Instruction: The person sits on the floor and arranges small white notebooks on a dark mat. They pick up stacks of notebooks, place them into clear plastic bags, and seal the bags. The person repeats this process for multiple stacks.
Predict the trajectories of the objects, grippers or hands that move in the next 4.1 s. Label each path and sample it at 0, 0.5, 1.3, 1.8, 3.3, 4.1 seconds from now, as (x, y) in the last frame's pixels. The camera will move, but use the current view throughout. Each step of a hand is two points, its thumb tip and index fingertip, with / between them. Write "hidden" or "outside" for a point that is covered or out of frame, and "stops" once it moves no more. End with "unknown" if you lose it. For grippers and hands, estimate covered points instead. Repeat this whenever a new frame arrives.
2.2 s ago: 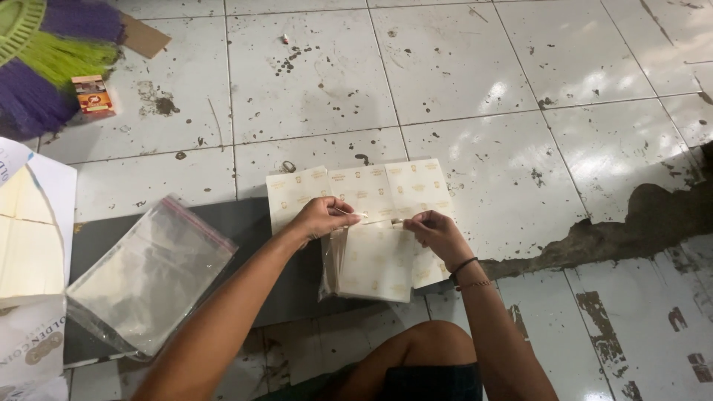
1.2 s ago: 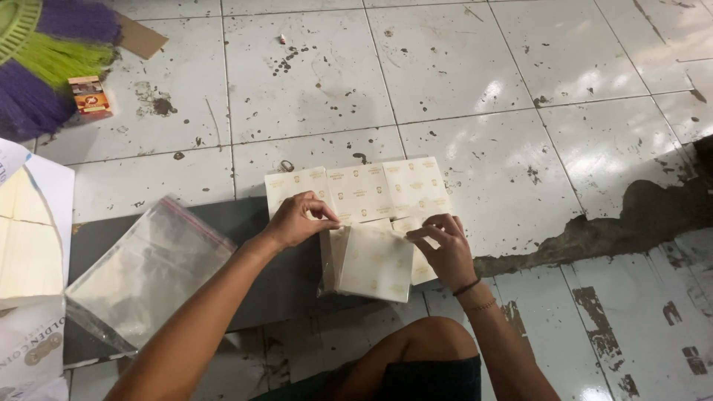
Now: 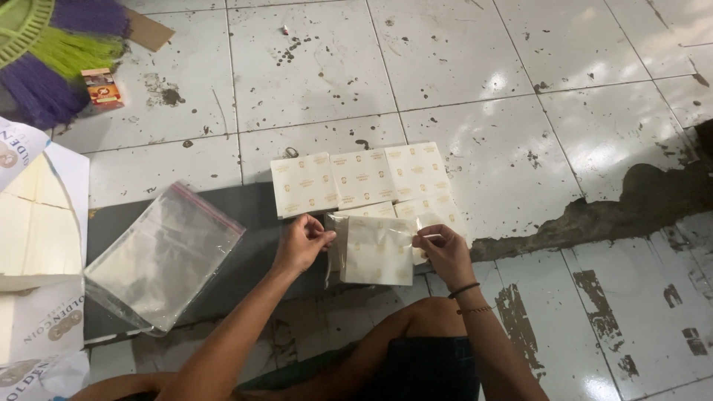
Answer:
bagged stack of white notebooks: (377, 251) (374, 250) (341, 262) (282, 269) (124, 156) (126, 173)
left hand: (334, 233)/(321, 229) (337, 245)/(326, 230) (317, 261)/(300, 247) (270, 293)/(265, 259) (102, 164)/(115, 183) (226, 274)/(184, 229)
right hand: (413, 238)/(419, 234) (411, 243)/(412, 243) (373, 267)/(378, 242) (312, 278)/(305, 252) (284, 314)/(287, 309) (220, 225)/(228, 214)

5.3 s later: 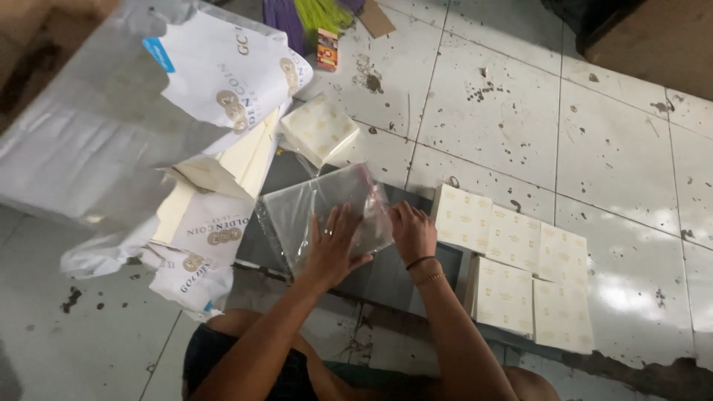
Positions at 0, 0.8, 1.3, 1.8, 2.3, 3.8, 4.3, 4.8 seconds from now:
clear plastic bag: (329, 214) (423, 244) (413, 272) (428, 269) (408, 271) (427, 269) stops
stack of white notebooks: (502, 296) (502, 296) (502, 296) (502, 296) (502, 296) (514, 293) (522, 314) (510, 311)
left hand: (373, 257)/(361, 214) (428, 277)/(394, 243) (413, 300)/(401, 290) (411, 301)/(408, 284) (401, 292)/(387, 274) (533, 299)/(476, 278) (509, 324)/(505, 295) (503, 330)/(513, 293)
right hand: (392, 211)/(395, 216) (425, 303)/(422, 298) (450, 315)/(453, 300) (455, 310)/(448, 295) (525, 341)/(528, 331) (522, 337)/(508, 329) (529, 331)/(572, 301) (518, 326)/(533, 298)

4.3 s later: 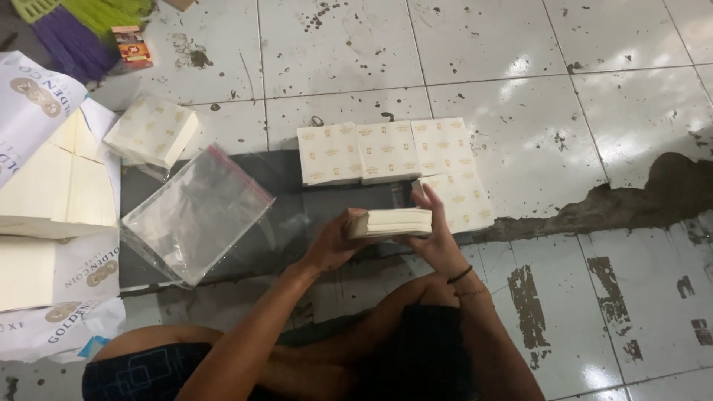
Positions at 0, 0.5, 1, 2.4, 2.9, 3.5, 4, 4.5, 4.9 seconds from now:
stack of white notebooks: (390, 224) (383, 226) (385, 223) (385, 213) (382, 215) (382, 210) (380, 208) (331, 192) (356, 214)
left hand: (377, 239)/(367, 213) (375, 246)/(371, 208) (386, 242)/(378, 208) (388, 234)/(372, 199) (385, 237)/(367, 196) (386, 234)/(365, 200) (378, 219)/(362, 205) (329, 191)/(321, 191) (295, 256)/(277, 235)
right hand: (395, 237)/(424, 191) (392, 236)/(400, 203) (391, 236)/(401, 199) (388, 227)/(398, 201) (389, 227)/(394, 199) (388, 230)/(413, 184) (388, 224)/(396, 190) (349, 212)/(350, 197) (372, 226)/(370, 226)

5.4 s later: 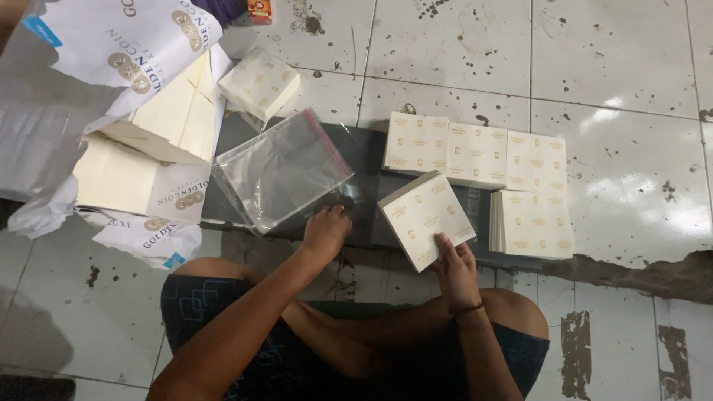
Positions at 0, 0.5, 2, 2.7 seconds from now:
clear plastic bag: (351, 189) (357, 185) (359, 182) (360, 171)
stack of white notebooks: (427, 221) (403, 236) (408, 227) (398, 231)
left hand: (346, 226)/(341, 221) (356, 207)/(354, 208) (360, 225)/(359, 225) (363, 211)/(365, 209)
right hand: (441, 232)/(436, 232) (419, 241)/(415, 237) (418, 238)/(417, 237) (409, 241)/(406, 240)

